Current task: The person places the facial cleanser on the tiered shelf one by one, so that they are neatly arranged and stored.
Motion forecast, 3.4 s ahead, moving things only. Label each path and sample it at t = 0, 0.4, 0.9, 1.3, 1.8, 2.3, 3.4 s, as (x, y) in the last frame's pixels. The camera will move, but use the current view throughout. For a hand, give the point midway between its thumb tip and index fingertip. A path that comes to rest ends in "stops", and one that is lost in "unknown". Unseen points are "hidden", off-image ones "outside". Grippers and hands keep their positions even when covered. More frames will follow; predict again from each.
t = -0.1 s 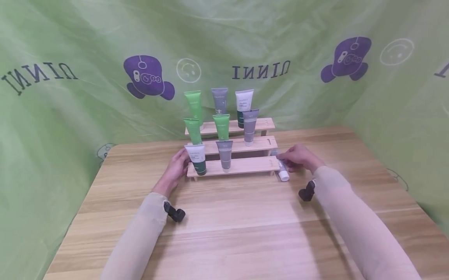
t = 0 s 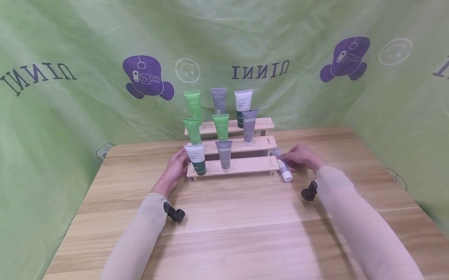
gray facial cleanser tube with white cap: (282, 166) (288, 169) (296, 170) (301, 163) (289, 149) (268, 146) (254, 152)
right hand: (284, 162) (290, 166) (296, 163) (302, 158) (294, 145) (273, 143) (257, 149)

